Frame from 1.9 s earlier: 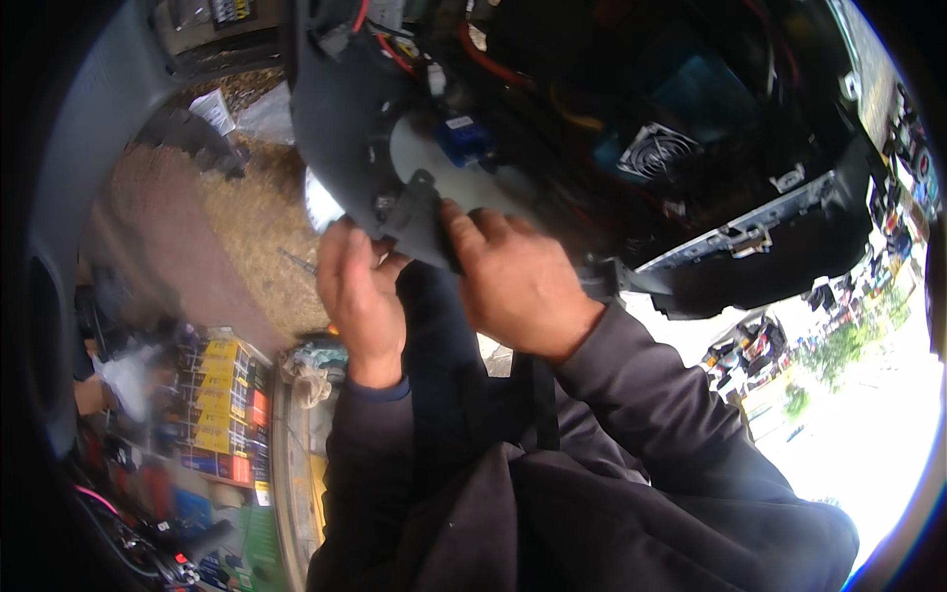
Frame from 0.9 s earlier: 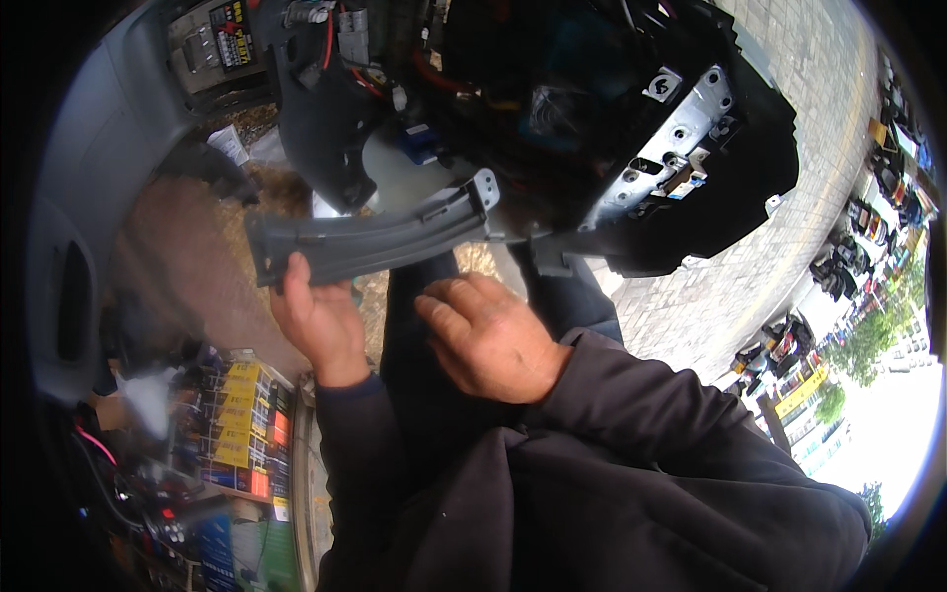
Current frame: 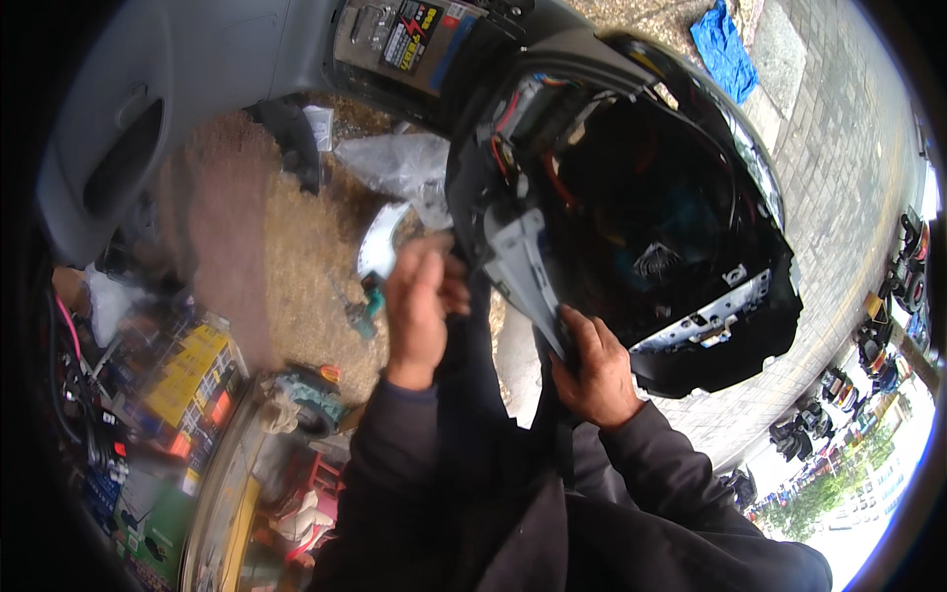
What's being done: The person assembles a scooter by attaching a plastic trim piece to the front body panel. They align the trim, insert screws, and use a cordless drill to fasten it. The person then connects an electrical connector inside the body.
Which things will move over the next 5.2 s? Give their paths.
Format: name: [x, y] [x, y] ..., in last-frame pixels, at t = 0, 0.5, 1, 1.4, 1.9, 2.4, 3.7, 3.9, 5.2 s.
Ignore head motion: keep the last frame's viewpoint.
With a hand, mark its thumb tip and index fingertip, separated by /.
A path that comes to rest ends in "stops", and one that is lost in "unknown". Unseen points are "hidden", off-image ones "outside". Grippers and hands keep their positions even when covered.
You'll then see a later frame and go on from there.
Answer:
curved dark gray plastic trim piece: [531, 286] [564, 257] [574, 261] [601, 303] [609, 332] [713, 454] [774, 535] [776, 542] [756, 454]
curved dark gray plastic trim piece: [476, 62] [482, 54] [375, 132] [469, 290] [534, 338] [563, 431] outside outside [633, 481]
left hand: [426, 253]/[443, 238] [475, 85]/[452, 63] [374, 151]/[370, 122] [471, 303]/[459, 251] [520, 305]/[508, 272] [555, 376]/[525, 339] outside outside [604, 441]/[596, 414]
right hand: [561, 360]/[566, 308] [547, 336]/[550, 301] [576, 317]/[547, 295] [584, 344]/[570, 319] [608, 367]/[570, 352] [726, 427]/[664, 429] [794, 509]/[771, 507] [798, 518]/[774, 518] [760, 425]/[741, 412]

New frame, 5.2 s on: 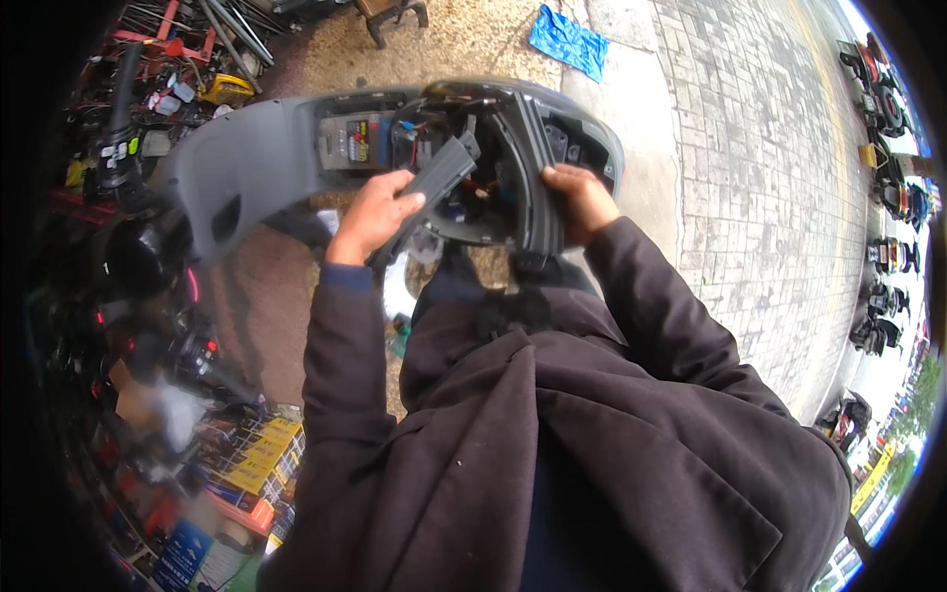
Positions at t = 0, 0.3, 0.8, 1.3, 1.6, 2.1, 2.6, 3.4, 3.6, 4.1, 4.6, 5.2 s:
curved dark gray plastic trim piece: [537, 178] [550, 180] [546, 179] [552, 179] [547, 186] [533, 201] [463, 173] stops
curved dark gray plastic trim piece: [422, 192] [444, 200] [466, 211] [472, 230] [473, 235] [466, 235] [464, 232] [456, 238] [456, 235] [453, 231] [449, 240] [450, 246]
left hand: [421, 198]/[421, 196] [436, 207]/[438, 201] [465, 217]/[472, 213] [469, 240]/[477, 236] [467, 244]/[475, 242] [467, 246]/[473, 242] [474, 249]/[478, 241] [478, 248]/[482, 243] [474, 246]/[477, 242] [460, 245]/[461, 232] [423, 233]/[420, 233] [432, 234]/[432, 228]
right hand: [543, 172]/[526, 175] [553, 193]/[548, 196] [557, 197]/[559, 192] [562, 198]/[566, 193] [563, 200]/[567, 192] [561, 210]/[562, 201] [483, 179]/[486, 175] [464, 177]/[472, 167] [462, 212]/[469, 209] [468, 256]/[461, 233] stops

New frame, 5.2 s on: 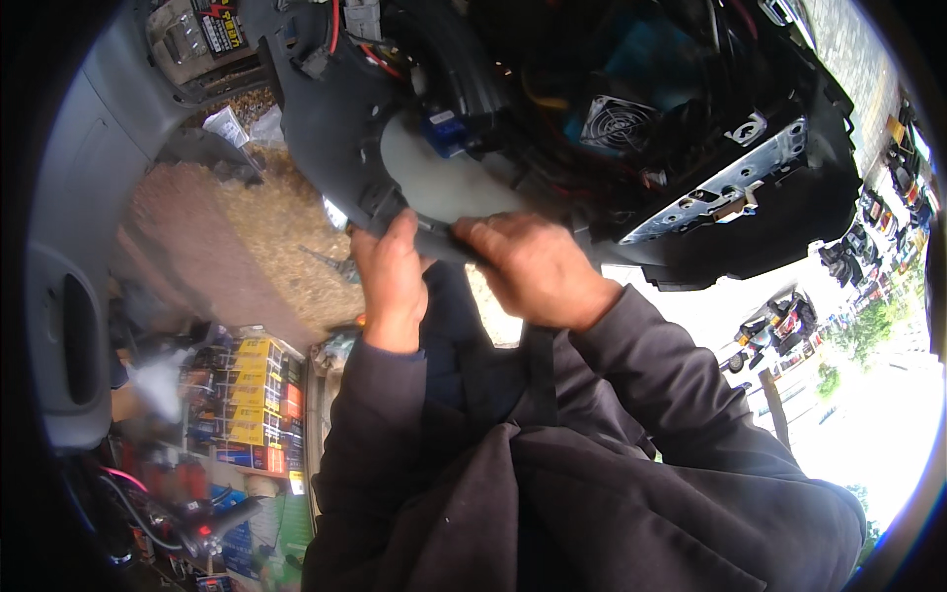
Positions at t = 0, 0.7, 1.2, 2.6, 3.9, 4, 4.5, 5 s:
curved dark gray plastic trim piece: [451, 241] [461, 246] [515, 246] [518, 217] [477, 246] [478, 242] [460, 242] [446, 238]
left hand: [407, 209]/[401, 182] [385, 213]/[375, 191] [529, 263]/[500, 221] [485, 227]/[488, 195] [497, 262]/[494, 236] [492, 263]/[493, 234] [397, 202]/[385, 185] [399, 202]/[394, 181]
right hand: [488, 267]/[466, 230] [475, 281]/[477, 240] [486, 331]/[485, 294] [530, 230]/[517, 218] [504, 300]/[517, 226] [509, 296]/[520, 220] [506, 280]/[487, 238] [457, 268]/[451, 237]

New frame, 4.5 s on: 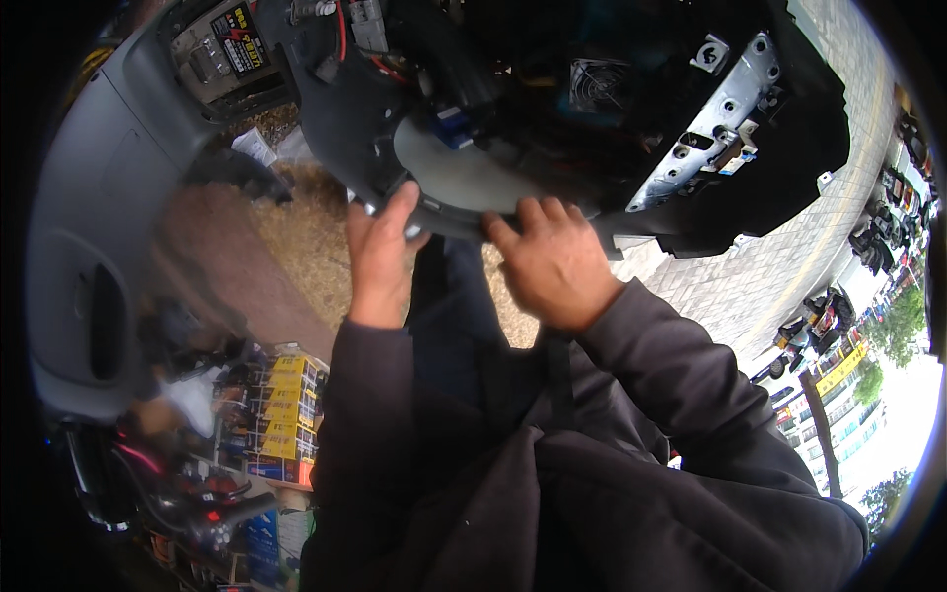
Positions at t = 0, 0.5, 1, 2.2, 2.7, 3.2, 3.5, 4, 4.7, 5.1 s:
curved dark gray plastic trim piece: [471, 223] [457, 223] [462, 227] [510, 228] [510, 226] [500, 224] [504, 221] [516, 230] [510, 232] [513, 222]
left hand: [408, 188]/[399, 178] [413, 193]/[408, 175] [394, 171]/[396, 164] [496, 259]/[487, 236] [549, 238]/[553, 197] [548, 217]/[559, 195] [546, 216]/[559, 192] [554, 254]/[565, 200] [543, 241]/[559, 203] [540, 237]/[557, 198]
right hand: [518, 258]/[497, 219] [470, 249]/[463, 221] [471, 249]/[461, 216] [532, 266]/[531, 216] [600, 266]/[585, 268] [576, 216]/[564, 207] [597, 218]/[571, 212] [588, 220]/[558, 238] [583, 216]/[558, 214] [586, 267]/[560, 248]

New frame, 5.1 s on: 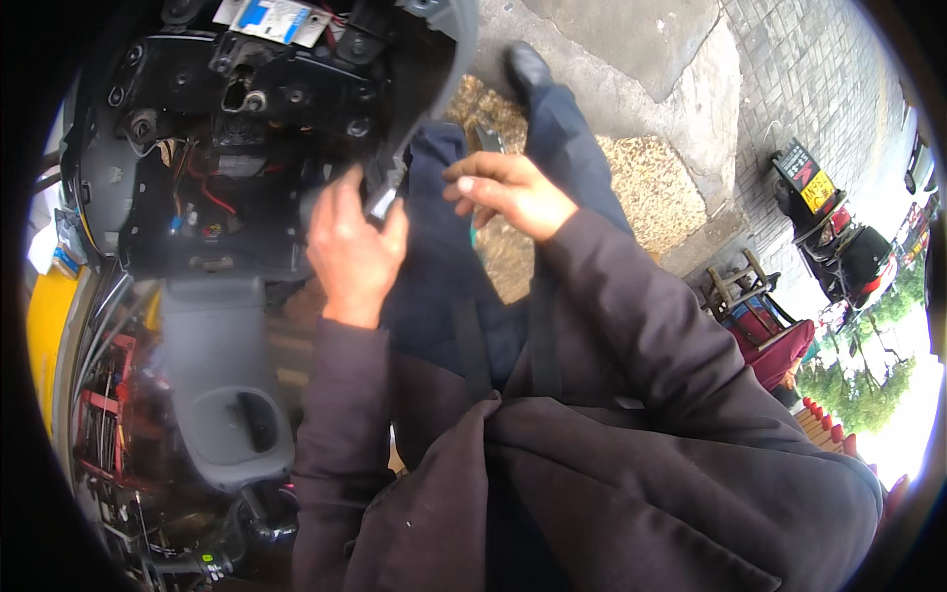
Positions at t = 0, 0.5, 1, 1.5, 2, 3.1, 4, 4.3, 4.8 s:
curved dark gray plastic trim piece: [355, 215] [304, 208] [276, 218] [324, 210] [357, 219] [331, 246] [334, 248] [316, 261] [316, 261]
left hand: [390, 201]/[359, 167] [344, 187]/[325, 185] [326, 183]/[306, 180] [351, 179]/[337, 179] [392, 197]/[375, 181] [318, 271]/[297, 271] [311, 241]/[314, 223] [300, 271]/[318, 238] [310, 223]/[310, 199]
right hand: [459, 183]/[444, 178] [566, 205]/[553, 205] [583, 209]/[564, 203] [495, 188]/[478, 171] [383, 148]/[377, 136] [436, 162]/[465, 190] [334, 273]/[327, 220] [291, 216]/[327, 210] [294, 212]/[305, 193]

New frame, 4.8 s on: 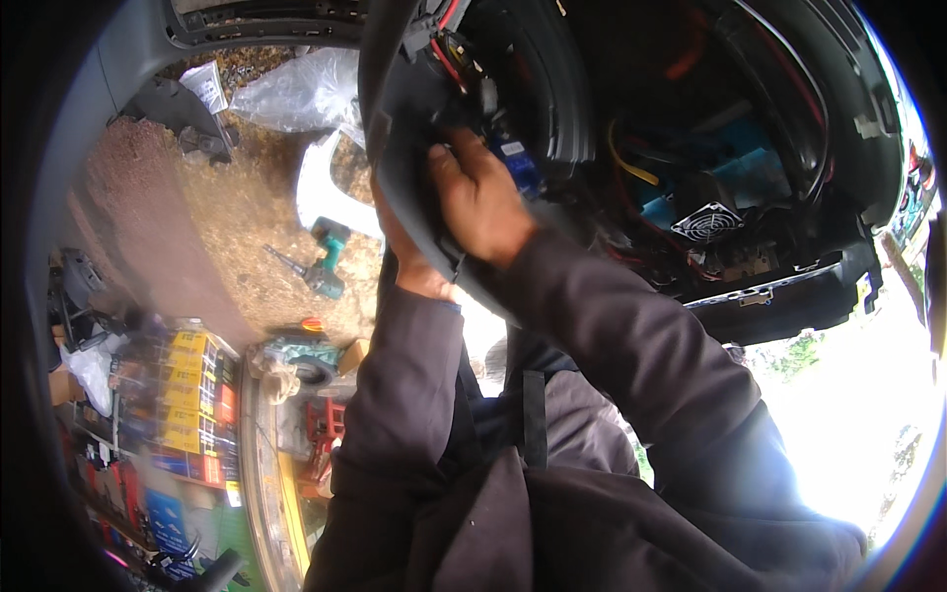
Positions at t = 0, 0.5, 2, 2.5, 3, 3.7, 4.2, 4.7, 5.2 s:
left hand: [397, 160]/[420, 135] [399, 196]/[434, 161] [511, 319]/[513, 310] [478, 275]/[480, 266] [422, 290]/[425, 271] [366, 319]/[361, 293] [375, 331]/[366, 304] [378, 335]/[366, 313] [374, 328]/[365, 305]
right hand: [440, 148]/[441, 134] [484, 137]/[484, 136] [631, 233]/[631, 231] [577, 172]/[581, 172] [455, 105]/[456, 93] [361, 51]/[337, 32] [361, 52]/[356, 49] stops

